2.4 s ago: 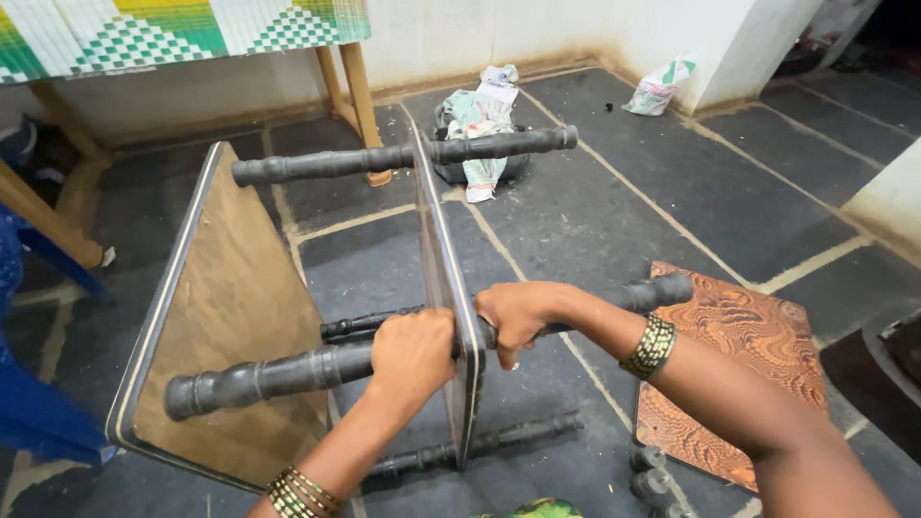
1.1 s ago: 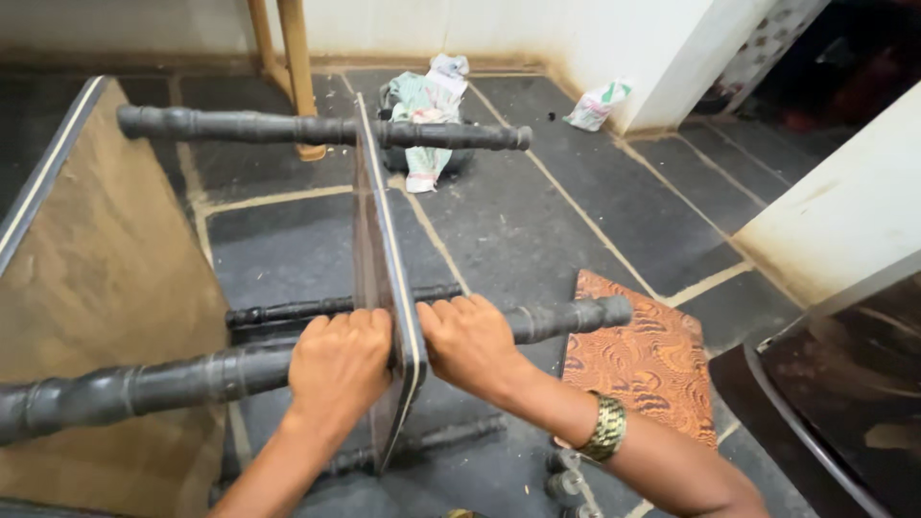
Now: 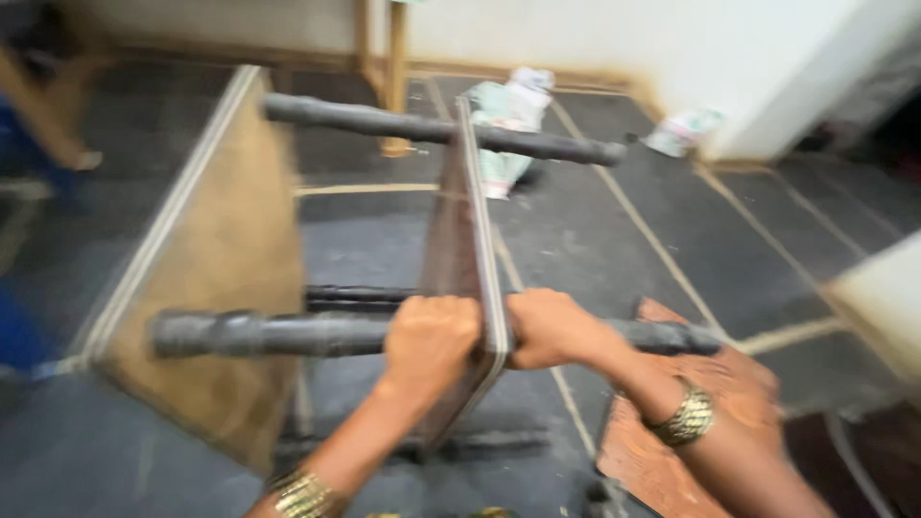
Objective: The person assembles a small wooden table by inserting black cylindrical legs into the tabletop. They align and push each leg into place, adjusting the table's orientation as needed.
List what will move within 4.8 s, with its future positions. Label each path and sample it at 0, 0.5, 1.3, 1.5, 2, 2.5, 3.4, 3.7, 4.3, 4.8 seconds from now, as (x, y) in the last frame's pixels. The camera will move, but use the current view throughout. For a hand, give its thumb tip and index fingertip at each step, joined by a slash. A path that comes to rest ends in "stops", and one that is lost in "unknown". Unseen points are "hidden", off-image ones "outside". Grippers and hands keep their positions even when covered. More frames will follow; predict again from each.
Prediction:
small two-tier wooden table with black legs: (396, 273) (393, 288) (378, 326) (383, 319) (382, 302) (377, 306) (382, 303) (373, 298) (388, 294) (390, 280)
left hand: (459, 327)/(457, 330) (461, 333)/(456, 327) (369, 387)/(367, 321) (302, 380)/(308, 339) (295, 364)/(298, 348) (297, 356)/(293, 347) (289, 337)/(288, 340) (283, 338)/(281, 320) (445, 363)/(448, 330) (443, 340)/(445, 336)
right hand: (508, 364)/(507, 336) (489, 351)/(504, 323) (479, 420)/(481, 352) (333, 446)/(325, 376) (361, 360)/(361, 344) (342, 357)/(343, 346) (361, 345)/(357, 341) (331, 374)/(323, 332) (534, 358)/(514, 318) (518, 340)/(513, 324)

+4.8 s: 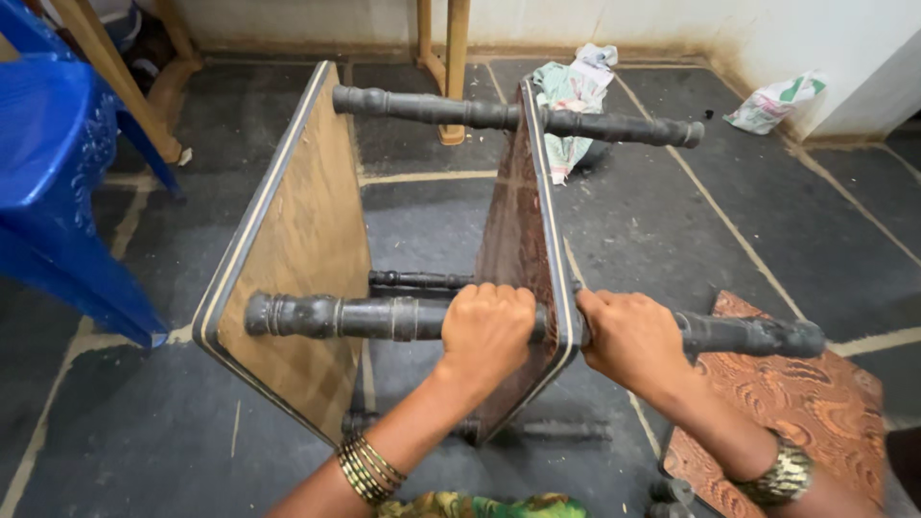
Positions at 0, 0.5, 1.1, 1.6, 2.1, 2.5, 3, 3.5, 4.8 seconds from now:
small two-tier wooden table with black legs: (460, 259) (459, 270) (464, 267) (459, 257) (461, 264) (457, 263) (444, 266) (461, 298) (507, 270)
left hand: (510, 323)/(513, 319) (512, 326)/(516, 320) (511, 327)/(514, 325) (510, 323)/(513, 321) (514, 324)/(516, 322) (513, 321)/(514, 321) (512, 323)/(509, 322) (500, 292)/(491, 287) (499, 317)/(497, 311)
right hand: (587, 330)/(583, 313) (590, 327)/(595, 315) (585, 353)/(585, 327) (625, 340)/(630, 323) (625, 343)/(628, 316) (633, 340)/(639, 321) (625, 334)/(636, 322) (610, 321)/(629, 312) (613, 375)/(630, 337)

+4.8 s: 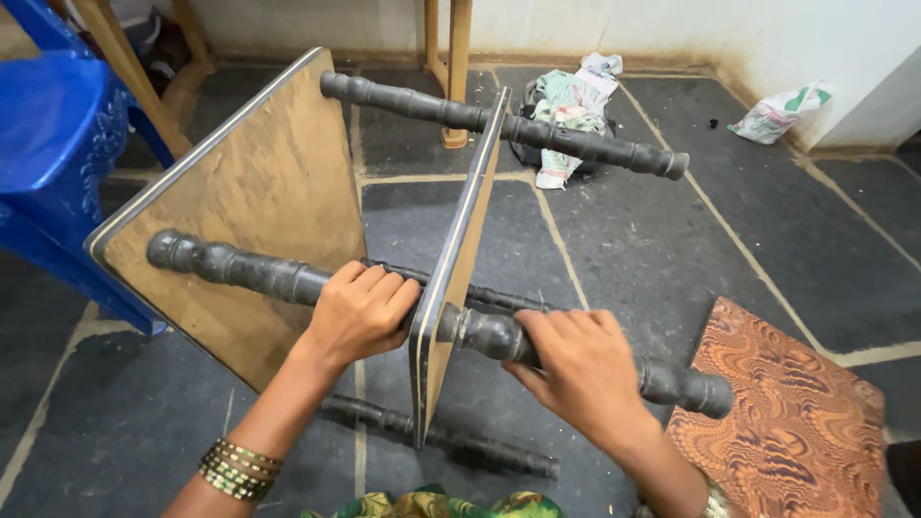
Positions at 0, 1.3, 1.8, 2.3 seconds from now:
left hand: (407, 304)/(401, 297) (416, 313)/(403, 315) (445, 402)/(395, 364) (445, 367)/(420, 356)
right hand: (514, 363)/(529, 326) (633, 403)/(639, 370) (637, 403)/(642, 361) (642, 393)/(652, 367)

